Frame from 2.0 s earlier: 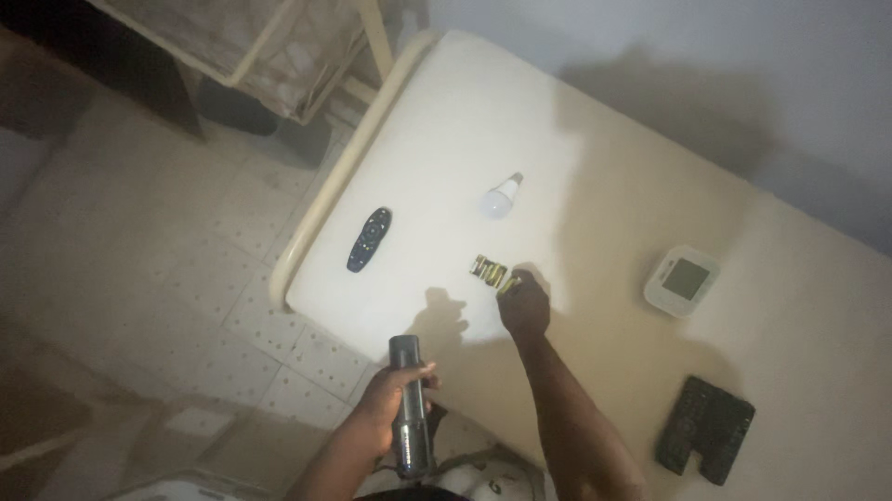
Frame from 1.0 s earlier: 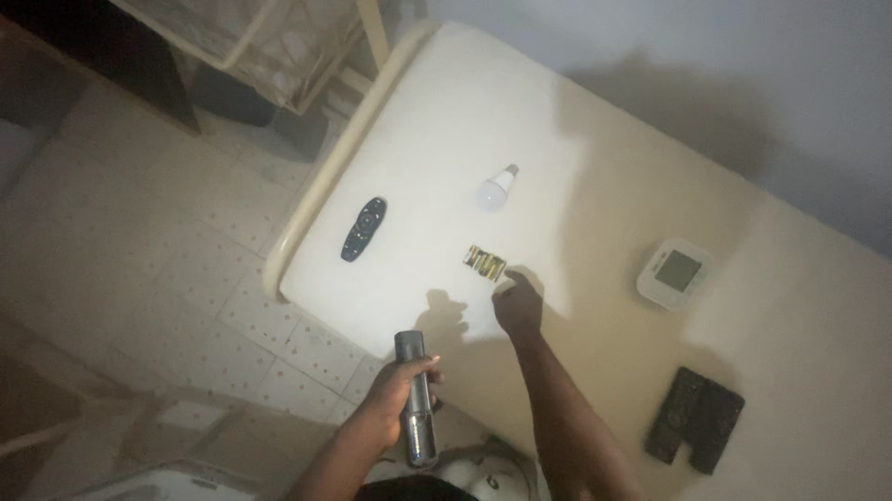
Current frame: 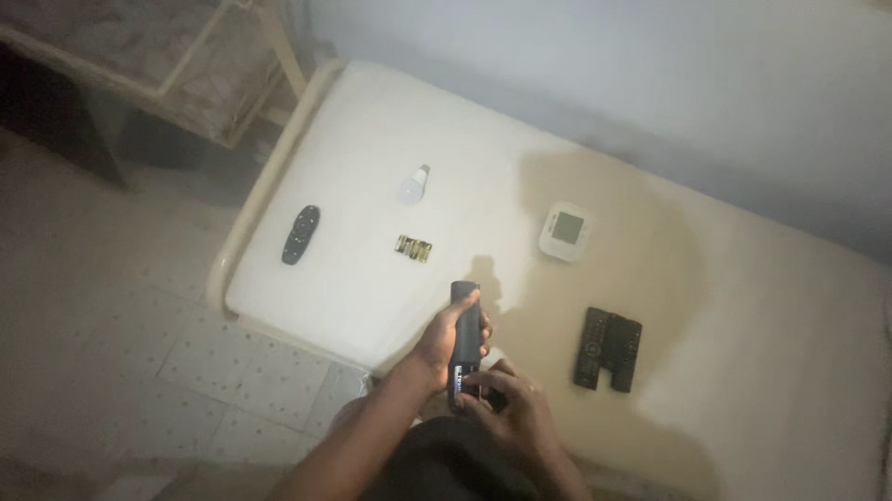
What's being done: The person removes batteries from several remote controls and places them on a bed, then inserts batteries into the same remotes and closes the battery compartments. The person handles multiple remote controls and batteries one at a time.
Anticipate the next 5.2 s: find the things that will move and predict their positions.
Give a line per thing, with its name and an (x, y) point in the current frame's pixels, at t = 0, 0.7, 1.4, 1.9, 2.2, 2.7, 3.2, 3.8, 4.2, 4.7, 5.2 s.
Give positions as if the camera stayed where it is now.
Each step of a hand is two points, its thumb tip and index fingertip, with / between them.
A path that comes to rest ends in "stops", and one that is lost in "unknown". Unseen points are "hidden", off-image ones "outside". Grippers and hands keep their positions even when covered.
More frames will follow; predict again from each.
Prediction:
slim black remote control: (464, 347) (492, 359) (494, 343) (493, 344) (483, 337) (480, 345) (485, 352) (448, 335) (418, 326) (383, 325) (364, 340)
silver and black battery: (457, 381) (487, 395) (497, 380) (495, 379) (490, 370) (510, 349) (512, 335) (472, 310) (447, 293) (436, 257) (435, 253)
left hand: (473, 292)/(480, 319) (498, 308)/(504, 336) (501, 295)/(507, 319) (494, 293)/(502, 315) (480, 287)/(492, 310) (489, 295)/(488, 314) (512, 323)/(512, 325) (466, 312)/(465, 305) (434, 296)/(434, 300) (401, 294)/(398, 302) (382, 307)/(378, 315)
right hand: (463, 399)/(468, 385) (493, 407)/(494, 394) (503, 391)/(508, 382) (493, 395)/(504, 393) (491, 388)/(498, 388) (511, 364)/(509, 361) (513, 343)/(515, 326) (468, 332)/(485, 293) (441, 309)/(455, 283) (430, 267)/(441, 251) (433, 259)/(441, 250)

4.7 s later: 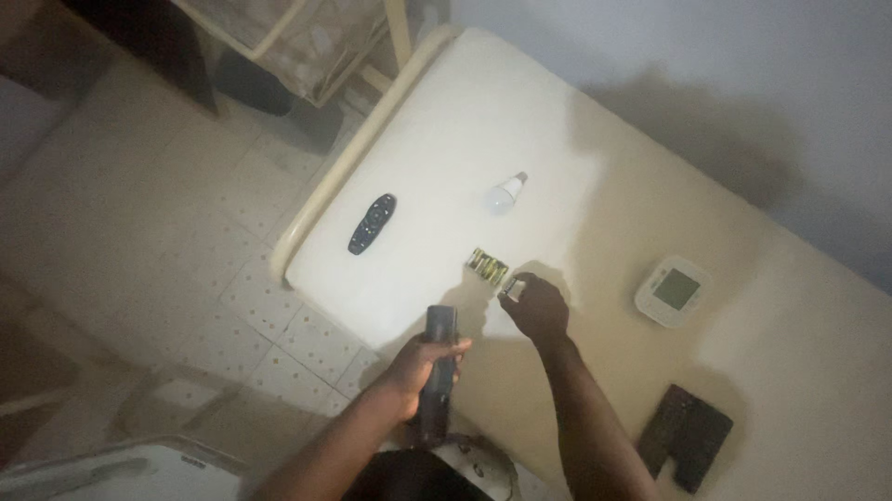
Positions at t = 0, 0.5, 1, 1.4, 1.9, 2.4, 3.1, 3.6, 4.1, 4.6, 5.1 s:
slim black remote control: (438, 373) (412, 381) (403, 393) (432, 387) (542, 432) (572, 461) (582, 457) (631, 475) (614, 475) (604, 449) (614, 447)
left hand: (466, 344)/(460, 346) (440, 349)/(434, 351) (430, 363)/(423, 368) (457, 354)/(452, 356) (569, 396)/(564, 400) (610, 424)/(601, 430) (622, 417)/(613, 423) (666, 414)/(668, 437) (642, 414)/(642, 433) (632, 397)/(628, 404) (641, 395)/(634, 407)
right hand: (500, 297)/(516, 280) (504, 285)/(515, 276) (501, 287)/(528, 265) (506, 368)/(514, 361) (545, 485)/(548, 467) outside outside outside/(699, 495) outside/(713, 491) outside outside

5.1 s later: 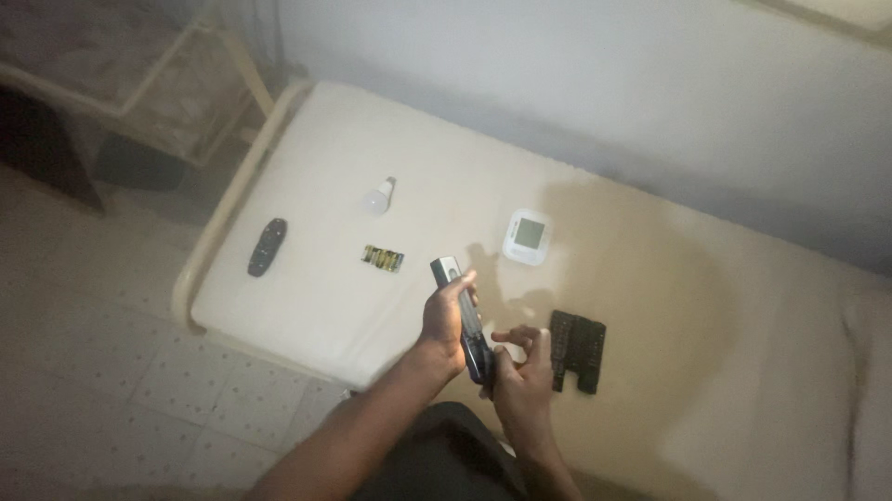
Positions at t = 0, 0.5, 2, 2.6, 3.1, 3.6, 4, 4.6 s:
slim black remote control: (463, 320) (450, 321) (433, 311) (428, 304) (362, 284) (278, 243) (275, 232) (276, 228)
black battery cover: (492, 369) (506, 351) (460, 353) (450, 348) hidden hidden hidden hidden
left hand: (468, 275)/(469, 288) (454, 276)/(454, 288) (422, 261)/(436, 283) (437, 268)/(444, 288) (382, 290)/(384, 310) (297, 275)/(282, 263) (279, 267)/(271, 259) (274, 262)/(260, 263)
right hand: (500, 351)/(510, 341) (505, 351)/(508, 346) (461, 381)/(452, 336) (449, 375)/(450, 327) (389, 350)/(398, 315) (403, 356)/(418, 336) (428, 380)/(447, 361) (431, 390)/(445, 375)

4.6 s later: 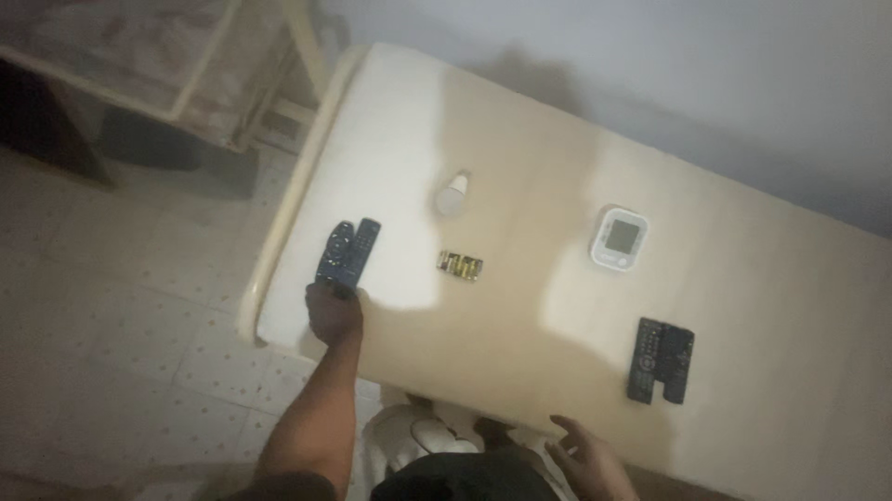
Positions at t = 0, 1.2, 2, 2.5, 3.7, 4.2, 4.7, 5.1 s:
slim black remote control: (357, 256) (379, 289) stops
long wide black remote control: (644, 360) (644, 360) (643, 363) (634, 382) (613, 414) (659, 389) (636, 388) (640, 396)
gold and black battery: hidden hidden hidden hidden outside (694, 468) (681, 468) (677, 471)
left hand: (345, 284)/(328, 285) (501, 387)/(486, 377) (459, 439)/(443, 436) (510, 408)/(498, 401) (655, 401)/(685, 416) (709, 485)/(706, 432) (704, 482)/(676, 437) outside/(684, 456)
right hand: (548, 445)/(555, 420) (650, 413)/(651, 405) (654, 408)/(661, 402) (659, 432)/(640, 417) outside/(651, 485) (710, 484)/(673, 454) (698, 455)/(672, 439) (675, 464)/(663, 436)

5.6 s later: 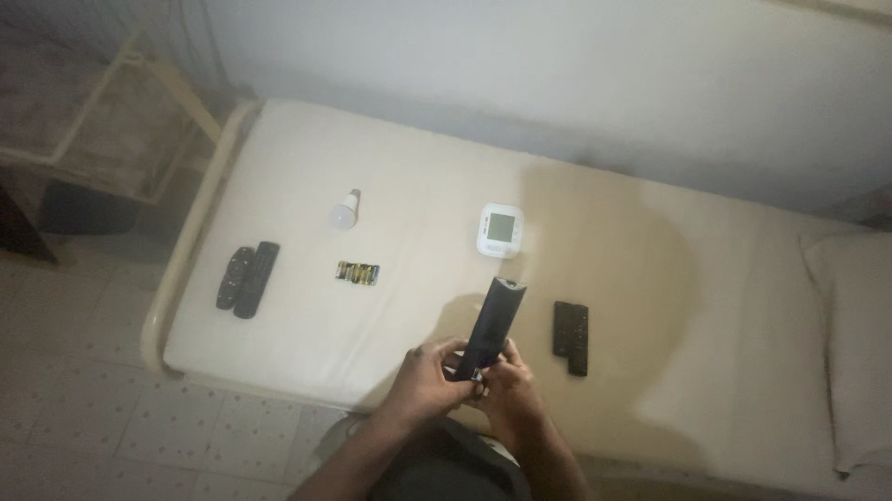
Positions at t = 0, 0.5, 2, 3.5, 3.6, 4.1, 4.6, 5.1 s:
long wide black remote control: (488, 335) (486, 327) (475, 311) (451, 298) (445, 298) (413, 299) (324, 310) (274, 296)
gold and black battery: (479, 374) (481, 365) hidden (471, 342) (475, 340) (461, 335) (407, 338) (352, 295)
left hand: (477, 388)/(472, 348) (478, 379)/(476, 345) (466, 356)/(460, 332) (456, 347)/(446, 322) (452, 344)/(441, 322) (422, 340)/(413, 322) (342, 348)/(332, 336) (289, 328)/(285, 319)
right hand: (487, 362)/(480, 338) (492, 349)/(478, 334) (474, 344)/(481, 342) (475, 347)/(479, 344) (480, 347)/(482, 344) (465, 343)/(468, 333) (411, 335)/(413, 329) (354, 292)/(357, 284)

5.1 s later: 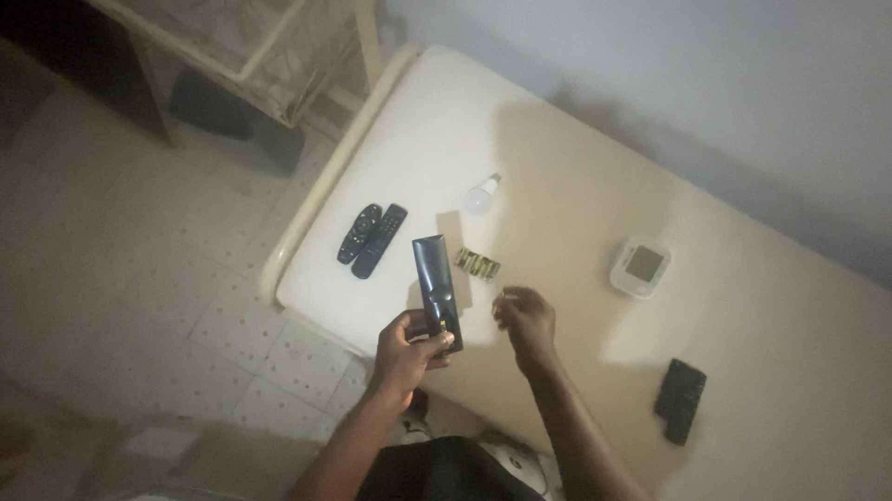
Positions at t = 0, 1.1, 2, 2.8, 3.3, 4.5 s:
long wide black remote control: (438, 294) (394, 309) (444, 312) (542, 358) (543, 389) (555, 418)
gold and black battery: (499, 305) (467, 259) stops
left hand: (451, 336)/(440, 319) (407, 345)/(394, 333) (448, 343)/(441, 331) (537, 407)/(524, 366) (560, 427)/(496, 326) (576, 406)/(563, 410)
right hand: (502, 302)/(503, 292) (468, 257)/(471, 260) (468, 346)/(469, 343) (553, 389)/(547, 382) (574, 415)/(567, 402) (589, 400)/(570, 384)

